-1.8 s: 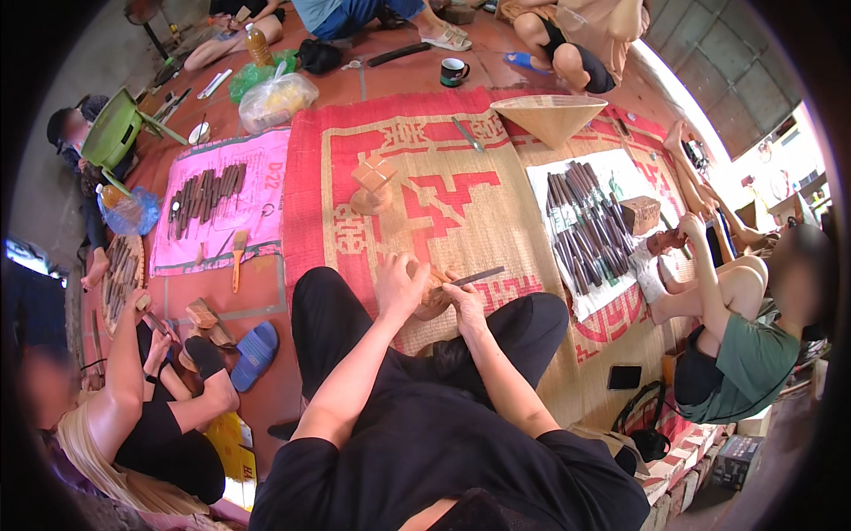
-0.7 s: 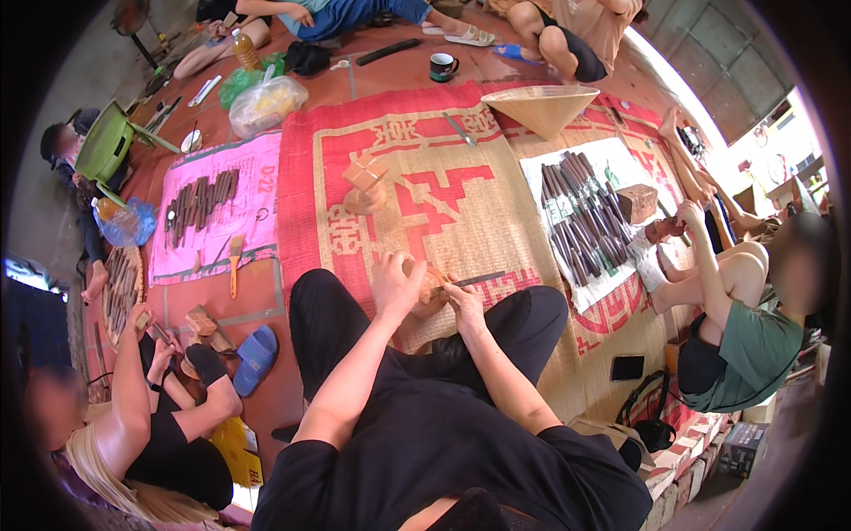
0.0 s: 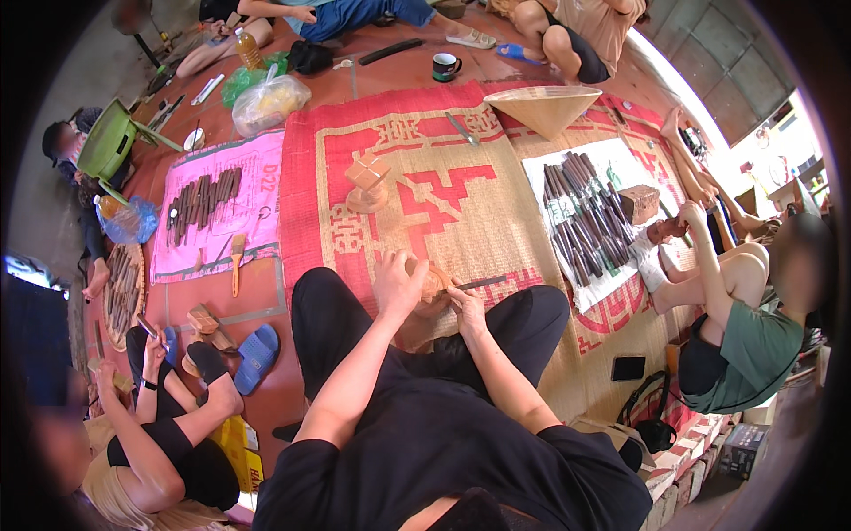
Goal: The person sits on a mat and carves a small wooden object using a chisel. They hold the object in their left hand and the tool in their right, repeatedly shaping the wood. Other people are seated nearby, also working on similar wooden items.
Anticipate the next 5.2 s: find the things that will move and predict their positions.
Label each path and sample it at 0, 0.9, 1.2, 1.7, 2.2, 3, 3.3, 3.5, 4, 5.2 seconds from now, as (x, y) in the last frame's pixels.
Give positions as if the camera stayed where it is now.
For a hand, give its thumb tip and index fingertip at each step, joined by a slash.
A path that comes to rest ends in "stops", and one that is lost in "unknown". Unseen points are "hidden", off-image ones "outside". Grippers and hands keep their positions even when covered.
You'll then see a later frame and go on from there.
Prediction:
flat metal chisel: (479, 283) (475, 278) (480, 278) (470, 271) (473, 271) (476, 269) (480, 271) (468, 267) stops

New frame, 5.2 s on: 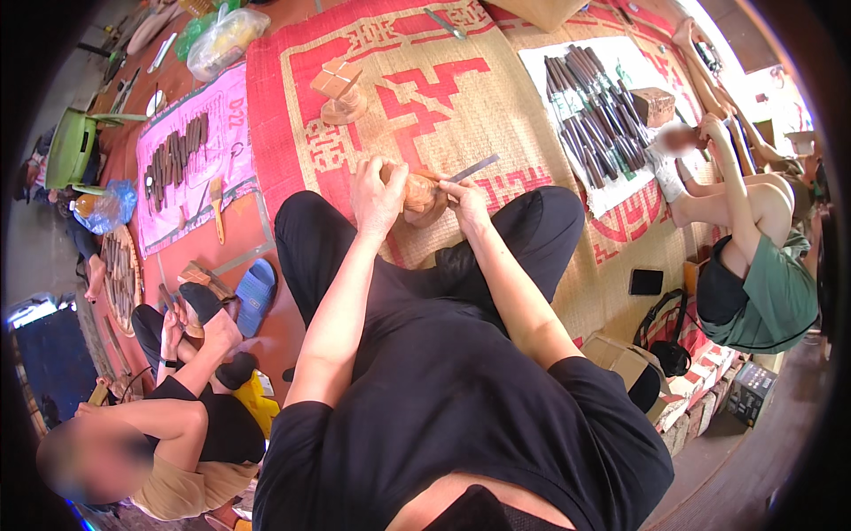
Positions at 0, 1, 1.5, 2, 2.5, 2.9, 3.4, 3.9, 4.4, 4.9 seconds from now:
flat metal chisel: (471, 170) (470, 169) (467, 168) (471, 171) (474, 172) (474, 175) (465, 171) (454, 162) (463, 146) (469, 162)

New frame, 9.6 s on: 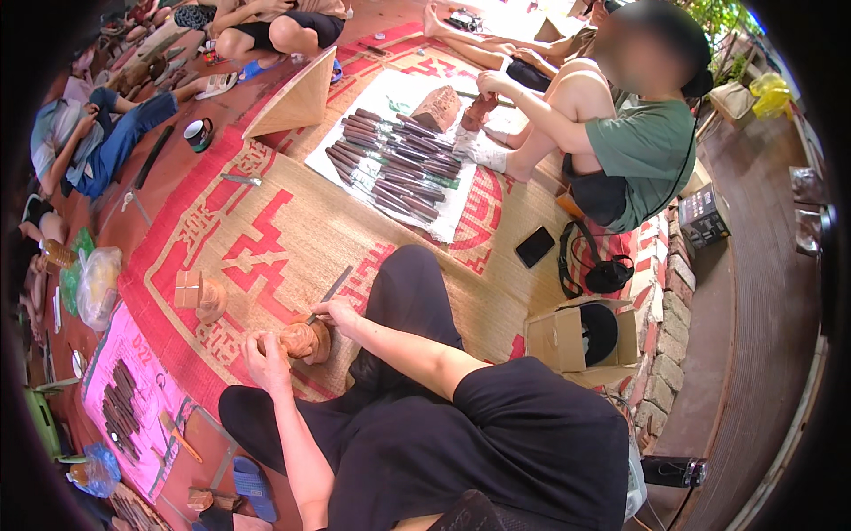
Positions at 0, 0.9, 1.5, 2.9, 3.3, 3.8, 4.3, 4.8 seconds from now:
right hand: (311, 309)/(316, 307) (303, 320)/(299, 314) (315, 314)/(313, 308) (317, 312)/(324, 310) (310, 312)/(312, 309) (305, 322)/(304, 318) (315, 313)/(316, 308) (311, 311)/(320, 307)

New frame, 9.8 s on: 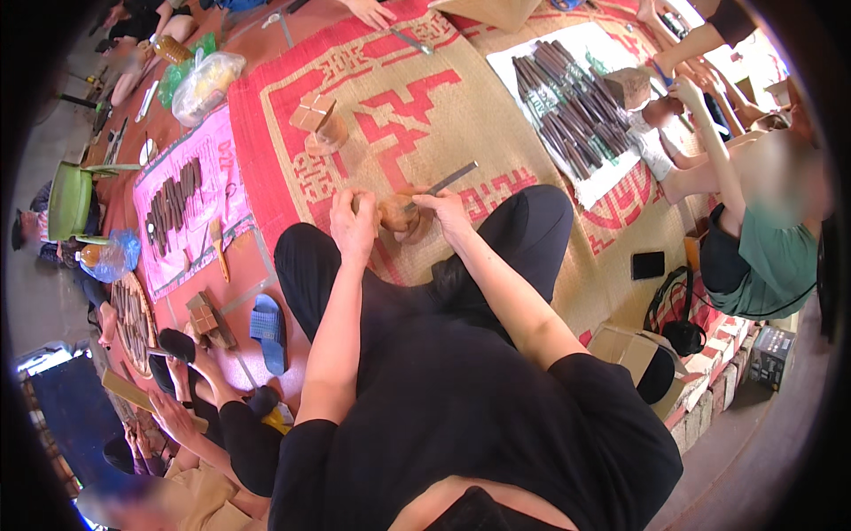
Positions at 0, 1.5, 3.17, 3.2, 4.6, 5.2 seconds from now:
left hand: (369, 197)/(365, 195) (381, 198)/(372, 197) (389, 194)/(379, 192) stops
right hand: (417, 197)/(420, 192) (434, 191)/(431, 188) (427, 183)/(426, 178) (424, 183)/(423, 177) (426, 195)/(427, 184) (426, 197)/(424, 185)

